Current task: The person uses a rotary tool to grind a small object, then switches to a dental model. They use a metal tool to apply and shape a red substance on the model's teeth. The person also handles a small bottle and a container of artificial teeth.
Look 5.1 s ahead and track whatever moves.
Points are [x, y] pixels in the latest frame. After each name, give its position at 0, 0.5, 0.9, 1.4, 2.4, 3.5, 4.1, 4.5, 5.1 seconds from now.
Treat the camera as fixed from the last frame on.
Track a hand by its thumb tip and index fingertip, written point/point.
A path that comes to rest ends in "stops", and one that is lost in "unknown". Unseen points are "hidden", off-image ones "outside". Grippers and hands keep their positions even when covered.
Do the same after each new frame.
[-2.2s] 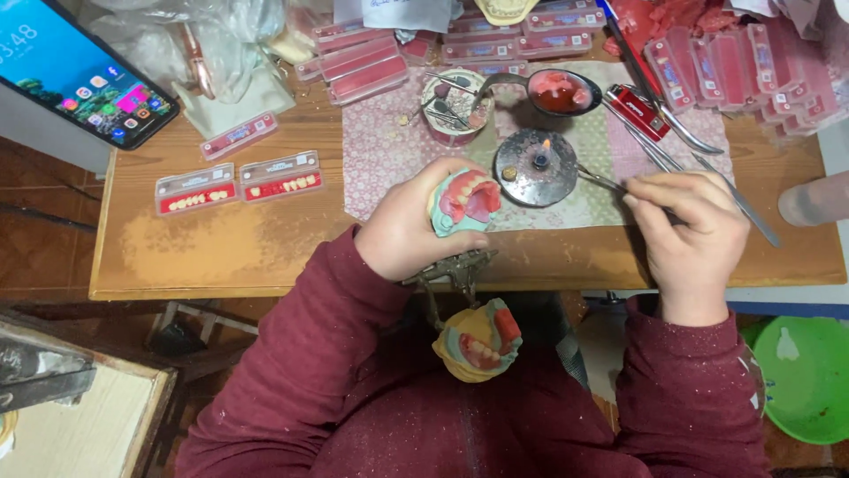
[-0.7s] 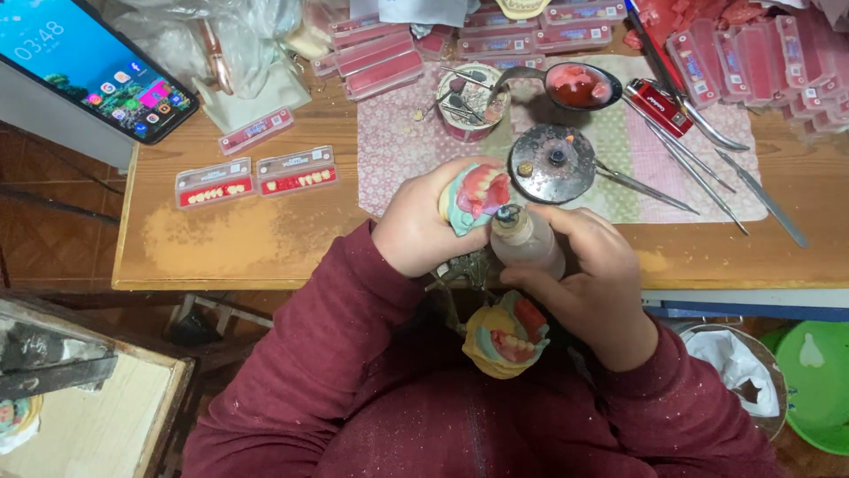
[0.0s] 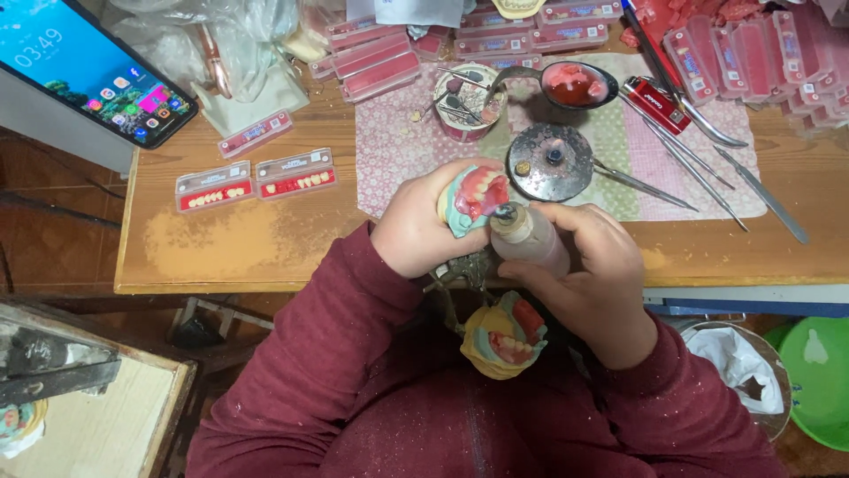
small plastic torch bottle: [527, 239] outside outside stops
flat metal carving knife: [763, 195] [763, 195] [763, 195] [764, 177] [499, 235] [486, 234] [487, 231] [485, 230] [511, 230]
left hand: [491, 236]/[497, 170] [500, 236]/[497, 175] [501, 234]/[496, 177] [499, 236]/[490, 181] [504, 233]/[499, 174] [495, 240]/[491, 184] stops
right hand: [502, 267]/[536, 210] outside outside [782, 190]/[788, 199] [522, 251]/[515, 220] [507, 253]/[493, 228] [505, 243]/[491, 222] [500, 240]/[495, 231] [469, 230]/[493, 230]

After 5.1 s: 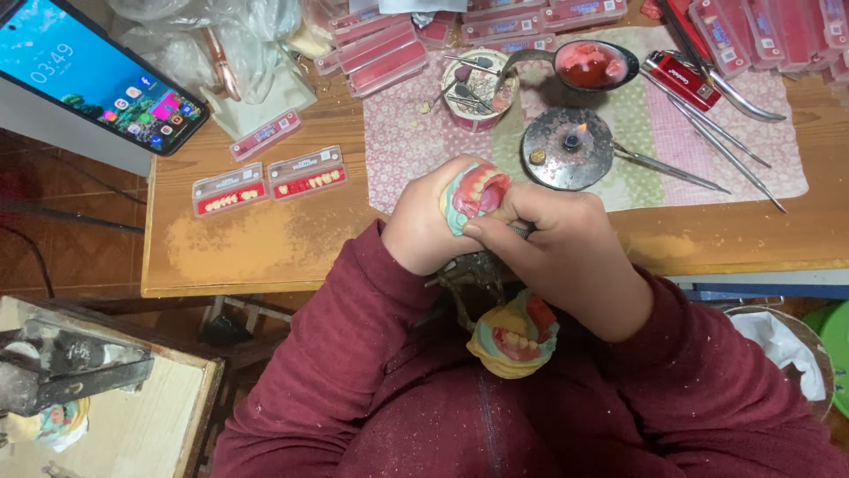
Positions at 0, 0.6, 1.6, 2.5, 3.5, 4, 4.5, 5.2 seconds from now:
dental models on hinged metal articulator: [479, 272] [486, 271] hidden [425, 215] [472, 248] [486, 256] [484, 250] [452, 205]
flat metal carving knife: [517, 227] [558, 233] outside [777, 153] [767, 191] stops
right hand: [473, 228]/[499, 227] [544, 233]/[559, 242] outside [796, 157]/[783, 151] [506, 326]/[510, 176] [506, 313]/[490, 209] [502, 305]/[488, 199] [474, 279]/[489, 168]

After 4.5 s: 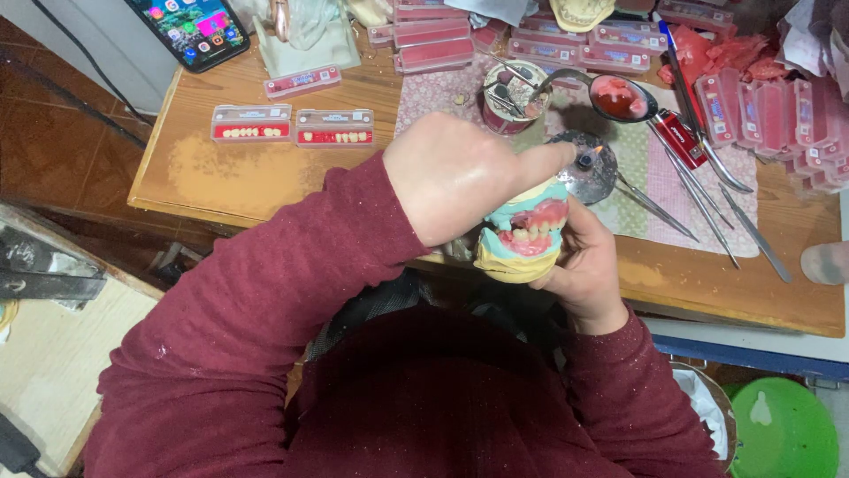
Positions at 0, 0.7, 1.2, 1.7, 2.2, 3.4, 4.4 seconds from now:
dental models on hinged metal articulator: [520, 234] [489, 191] stops
clear case of artificial teeth on red strip: [252, 123] [252, 123] [252, 123] [252, 123] [272, 151] stops
left hand: [518, 183]/[568, 143] [499, 168]/[507, 111] [480, 188]/[473, 112] [219, 127]/[221, 107] [243, 156]/[248, 144] [241, 159]/[237, 156] [255, 164]/[247, 154]
right hand: [535, 282]/[530, 192] [501, 260]/[539, 164] [500, 268]/[540, 176] [385, 340]/[373, 294] [259, 254]/[264, 155] stops

